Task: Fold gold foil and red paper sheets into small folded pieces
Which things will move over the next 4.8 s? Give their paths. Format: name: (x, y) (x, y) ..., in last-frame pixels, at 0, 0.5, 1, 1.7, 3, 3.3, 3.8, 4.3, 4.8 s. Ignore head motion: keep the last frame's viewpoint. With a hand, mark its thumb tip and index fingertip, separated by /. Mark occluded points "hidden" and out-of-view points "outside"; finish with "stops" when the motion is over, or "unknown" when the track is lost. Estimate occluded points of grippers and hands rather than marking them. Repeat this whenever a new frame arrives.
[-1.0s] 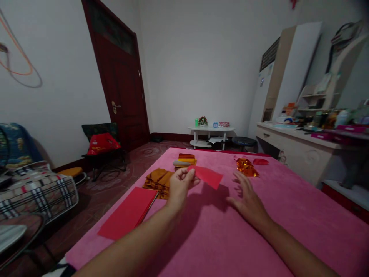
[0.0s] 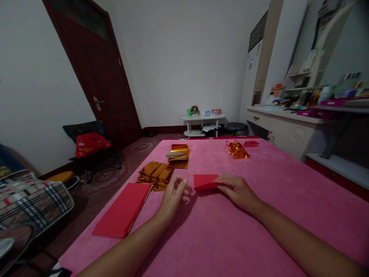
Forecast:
red paper sheet: (206, 182) (209, 181) (207, 182) (203, 179) stops
left hand: (190, 183)/(190, 184) (201, 180)/(196, 187) (199, 184)/(194, 182) (197, 173)/(195, 177) (191, 170)/(193, 174) (191, 170)/(193, 172) stops
right hand: (219, 186)/(212, 186) (216, 180)/(217, 185) (214, 182)/(218, 173) (208, 176)/(209, 177) (213, 157)/(213, 164) (214, 166)/(212, 163) (212, 171)/(212, 175) (211, 172)/(215, 178) (213, 172)/(214, 175)

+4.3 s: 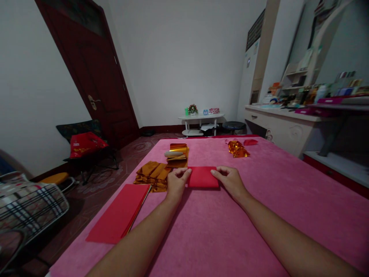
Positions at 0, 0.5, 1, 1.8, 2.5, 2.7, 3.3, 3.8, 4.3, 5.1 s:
right hand: (212, 171)/(216, 178) (214, 171)/(214, 174) (215, 170)/(213, 172) stops

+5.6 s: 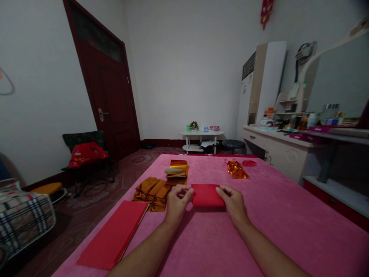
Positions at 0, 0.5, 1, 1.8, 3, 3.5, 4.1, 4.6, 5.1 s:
red paper sheet: (207, 195) (205, 197) (205, 197) (206, 197) (205, 198) (206, 209) (208, 211) (210, 210) (213, 209)
left hand: (192, 190)/(192, 191) (191, 191)/(193, 193) (191, 191)/(192, 192) (191, 191)/(192, 193) (191, 192)/(189, 192) (192, 207)/(196, 201) (201, 209)/(208, 208) (206, 211)/(208, 208) (203, 216)/(205, 208)
right hand: (217, 188)/(216, 191) (215, 189)/(214, 191) (215, 189)/(214, 190) (216, 189)/(214, 191) (215, 191)/(213, 193) (216, 202)/(214, 196) (216, 202)/(215, 198) (216, 202)/(215, 201) (181, 219)/(193, 193)

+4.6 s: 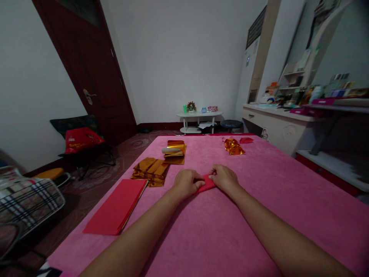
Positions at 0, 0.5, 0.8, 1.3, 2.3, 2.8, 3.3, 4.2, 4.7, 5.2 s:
red paper sheet: (207, 183) (209, 182) (200, 185) (207, 182) (195, 160) (206, 159) (200, 164) (211, 182) stops
left hand: (203, 184)/(205, 181) (200, 189)/(202, 182) (202, 191)/(204, 180) (207, 197)/(204, 175) (198, 168)/(198, 175) (194, 168)/(194, 175) (187, 163)/(188, 164) (205, 185)/(203, 196) (188, 182)/(196, 180) (189, 184)/(196, 185)
right hand: (212, 176)/(212, 175) (179, 192)/(190, 169) (193, 191)/(205, 172) (208, 176)/(211, 170) (200, 169)/(200, 168) (207, 166)/(210, 172) (202, 173)/(206, 177) (209, 168)/(210, 170) (210, 173)/(211, 176) (210, 173)/(210, 176)

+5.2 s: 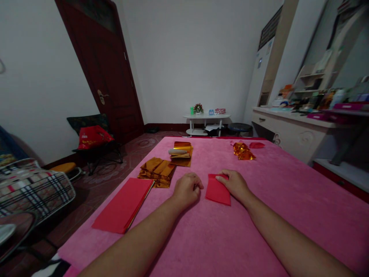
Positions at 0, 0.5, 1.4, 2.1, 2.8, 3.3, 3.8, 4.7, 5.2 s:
red paper sheet: (219, 189) (218, 190) (218, 187) (217, 187) (204, 181) (211, 177) (203, 163) (207, 164) (200, 161)
left hand: (196, 187)/(203, 189) (197, 188)/(204, 189) (197, 189)/(205, 190) (202, 180)/(206, 178) (195, 170)/(195, 173) (206, 179)/(203, 190) (201, 171)/(201, 179) (205, 172)/(202, 181) (210, 173)/(209, 187)
right hand: (218, 177)/(218, 180) (218, 177)/(218, 180) (218, 174)/(218, 177) (217, 172)/(216, 174) (213, 175)/(213, 180) (219, 169)/(217, 174) (203, 178)/(206, 187) (220, 169)/(218, 179) (214, 171)/(210, 183)

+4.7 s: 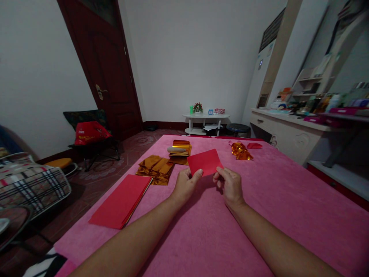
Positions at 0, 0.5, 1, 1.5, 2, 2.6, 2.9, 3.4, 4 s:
left hand: (203, 170)/(201, 179) (209, 171)/(207, 185) (195, 166)/(194, 180) (194, 166)/(192, 179) (194, 169)/(187, 156) (194, 169)/(188, 155) (195, 169)/(188, 155) (195, 169)/(189, 157) (195, 169)/(194, 168)
right hand: (218, 168)/(216, 178) (212, 170)/(208, 181) (213, 168)/(208, 176) (218, 166)/(214, 170) (213, 170)/(219, 155) stops

